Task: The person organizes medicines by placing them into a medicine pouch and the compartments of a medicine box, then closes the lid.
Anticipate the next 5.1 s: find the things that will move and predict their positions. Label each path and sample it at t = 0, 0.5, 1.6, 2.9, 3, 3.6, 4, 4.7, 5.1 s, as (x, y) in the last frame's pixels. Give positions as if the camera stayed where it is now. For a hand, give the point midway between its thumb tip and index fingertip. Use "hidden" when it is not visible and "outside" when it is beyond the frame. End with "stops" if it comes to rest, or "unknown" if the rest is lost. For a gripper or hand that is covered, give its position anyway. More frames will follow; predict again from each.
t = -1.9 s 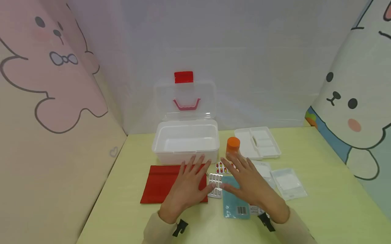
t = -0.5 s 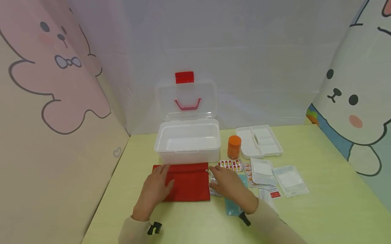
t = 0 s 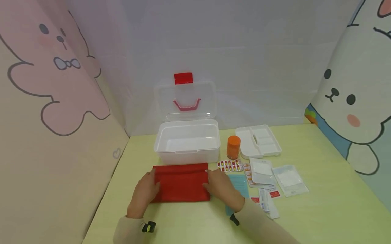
red zipper pouch: (180, 183) (179, 183) (179, 185) (191, 173) (194, 169) (214, 148) (222, 143) (229, 143) (232, 145)
left hand: (156, 177) (153, 182) (149, 184) (155, 172) (158, 168) (175, 147) (182, 145) (187, 145) (190, 145)
right hand: (206, 183) (204, 185) (207, 181) (224, 172) (228, 168) (249, 150) (253, 143) (263, 142) (266, 145)

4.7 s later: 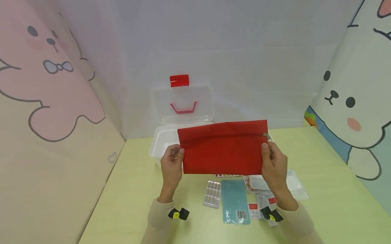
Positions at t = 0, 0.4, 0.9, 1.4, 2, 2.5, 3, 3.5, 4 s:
red zipper pouch: (224, 148) (227, 150) (232, 152) (224, 153) (220, 154) (216, 156) (215, 158) (220, 157) (227, 155)
left hand: (182, 149) (186, 149) (189, 149) (224, 153) (239, 154) (238, 153) (238, 153) (235, 153) (227, 150)
right hand: (260, 146) (262, 149) (259, 157) (249, 155) (243, 155) (242, 156) (240, 156) (245, 156) (252, 154)

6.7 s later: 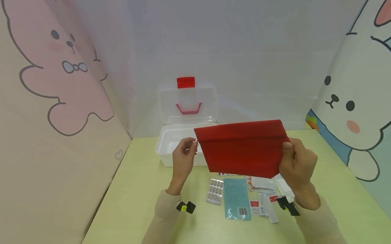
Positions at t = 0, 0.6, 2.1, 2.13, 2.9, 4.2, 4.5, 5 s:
red zipper pouch: (243, 148) (239, 158) (232, 176) (232, 175) (221, 155) (219, 163) (218, 163) (216, 159)
left hand: (195, 142) (201, 146) (218, 172) (218, 171) (216, 162) (211, 162) (203, 160) (191, 158)
right hand: (281, 144) (265, 144) (244, 146) (244, 144) (221, 158) (225, 159) (230, 161) (236, 161)

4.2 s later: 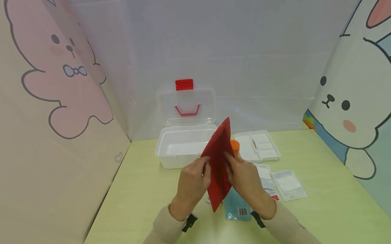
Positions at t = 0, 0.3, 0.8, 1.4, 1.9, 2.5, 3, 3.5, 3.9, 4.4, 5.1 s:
red zipper pouch: (218, 163) (217, 163) (215, 160) (210, 162) (200, 173) (189, 182) (185, 183) (188, 185) stops
silver capsule blister pack: (208, 199) (208, 199) (208, 199) (208, 199) (208, 199) (208, 199) (208, 199) (208, 199) (212, 184) (213, 185) (218, 162)
left hand: (210, 162) (202, 160) (191, 159) (186, 162) (180, 166) (175, 172) (172, 173) (175, 175) stops
right hand: (224, 159) (229, 161) (234, 161) (230, 165) (214, 170) (208, 168) (216, 175) (215, 186) (216, 190) (216, 186) (218, 160)

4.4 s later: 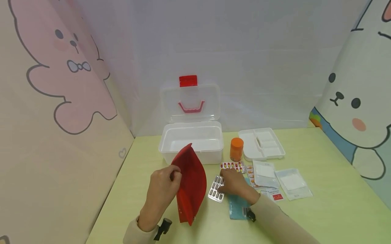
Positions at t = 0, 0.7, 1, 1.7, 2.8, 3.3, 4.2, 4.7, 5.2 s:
red zipper pouch: (191, 183) (192, 182) (195, 182) (204, 182) (207, 184) (205, 182) (203, 178) stops
silver capsule blister pack: (218, 188) (222, 167) (226, 161) (211, 179) (209, 186) (204, 186) (197, 173) (197, 163) (198, 162)
teal packet with barcode: (239, 203) (239, 203) (239, 203) (239, 203) (239, 203) (239, 203) (239, 203) (237, 194) (238, 194)
left hand: (178, 174) (180, 172) (182, 171) (194, 170) (197, 170) (193, 169) (193, 166) stops
right hand: (219, 184) (222, 158) (227, 151) (204, 163) (203, 171) (219, 157) (237, 178) (238, 187) (237, 186)

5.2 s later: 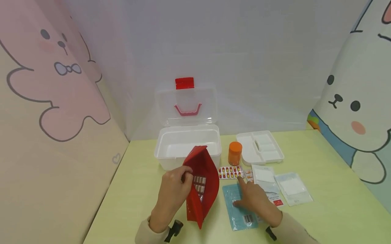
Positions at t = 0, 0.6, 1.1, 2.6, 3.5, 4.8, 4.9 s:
red zipper pouch: (201, 185) (201, 186) (201, 186) (213, 191) (213, 191) (208, 188) (208, 188)
teal packet with barcode: (239, 206) (238, 206) (240, 199) (223, 198) (221, 198) (213, 193) (212, 193)
left hand: (190, 173) (190, 173) (190, 173) (205, 177) (205, 176) (197, 174) (196, 174)
right hand: (236, 192) (234, 192) (234, 185) (216, 177) (216, 178) (258, 166) (262, 167)

